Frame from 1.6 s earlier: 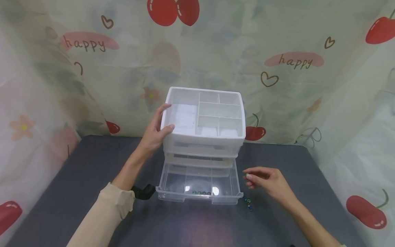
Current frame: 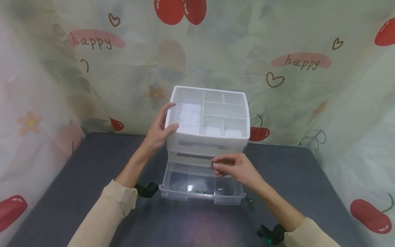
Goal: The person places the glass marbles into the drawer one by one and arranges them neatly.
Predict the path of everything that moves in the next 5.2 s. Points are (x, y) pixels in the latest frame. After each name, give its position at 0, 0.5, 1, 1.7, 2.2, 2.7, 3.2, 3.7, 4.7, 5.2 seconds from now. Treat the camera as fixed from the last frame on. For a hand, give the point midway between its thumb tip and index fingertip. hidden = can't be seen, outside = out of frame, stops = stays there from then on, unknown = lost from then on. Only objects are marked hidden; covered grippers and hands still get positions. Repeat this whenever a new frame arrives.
green glass marble: (213, 165) (203, 163) (197, 168) (196, 173) hidden hidden hidden (169, 186) stops
right hand: (213, 164) (203, 162) (197, 167) (197, 170) (199, 167) (215, 160) (229, 164) (240, 171) (251, 196) (253, 203)

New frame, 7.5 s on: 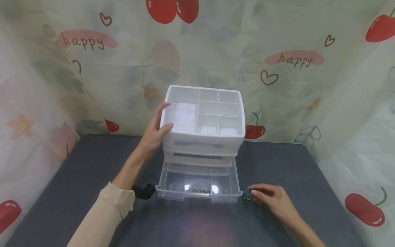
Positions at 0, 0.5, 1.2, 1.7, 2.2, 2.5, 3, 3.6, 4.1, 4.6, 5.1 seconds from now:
blue glass marble: (250, 191) (246, 181) (235, 172) (222, 169) (206, 167) (198, 166) (191, 167) (191, 176) (191, 177) (189, 190) (189, 190)
right hand: (249, 187) (245, 178) (235, 170) (223, 168) (206, 167) (199, 166) (192, 167) (192, 173) (193, 174) (193, 170) (198, 165)

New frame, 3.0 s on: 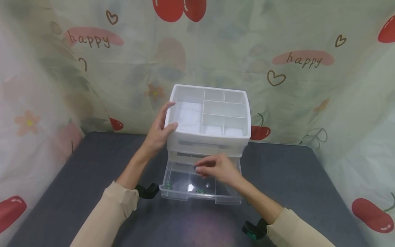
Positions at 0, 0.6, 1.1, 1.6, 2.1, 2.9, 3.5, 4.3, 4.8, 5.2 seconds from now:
blue glass marble: (196, 167) (195, 176) (195, 177) (193, 191) stops
right hand: (196, 168) (196, 174) (196, 174) (197, 171) (203, 165) (230, 164) (246, 172) (252, 189) (252, 194) (250, 196)

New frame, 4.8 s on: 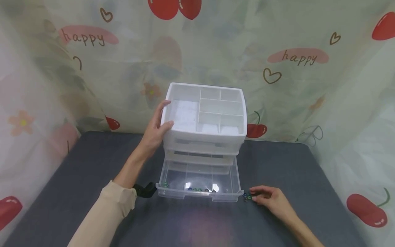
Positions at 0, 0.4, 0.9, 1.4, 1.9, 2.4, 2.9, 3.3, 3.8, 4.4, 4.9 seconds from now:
green glass marble: (249, 197) (249, 197) (249, 195) (251, 191) (255, 182) (250, 174) (242, 170) (233, 168) (217, 165) (198, 167) (189, 168)
right hand: (249, 191) (247, 194) (246, 193) (248, 188) (252, 180) (249, 172) (241, 169) (231, 168) (216, 166) (199, 168) (191, 167)

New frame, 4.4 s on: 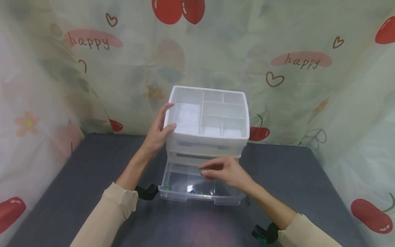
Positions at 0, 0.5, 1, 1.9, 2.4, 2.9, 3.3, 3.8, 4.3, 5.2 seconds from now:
green glass marble: (201, 171) (192, 173) (188, 173) (191, 180) (176, 190) stops
right hand: (202, 170) (194, 169) (190, 172) (190, 177) (192, 176) (199, 172) (215, 168) (235, 169) (243, 173) (246, 190)

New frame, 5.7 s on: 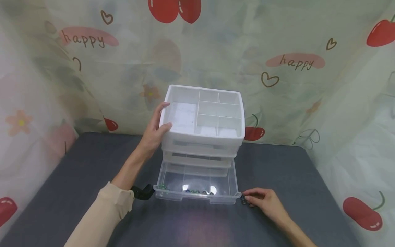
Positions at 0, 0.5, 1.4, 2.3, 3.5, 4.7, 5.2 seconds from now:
dark glass marble: (243, 197) (243, 196) (243, 195) (246, 186) (232, 171) (200, 166) (194, 167)
right hand: (242, 193) (240, 192) (241, 191) (245, 183) (232, 169) (201, 166) (195, 167)

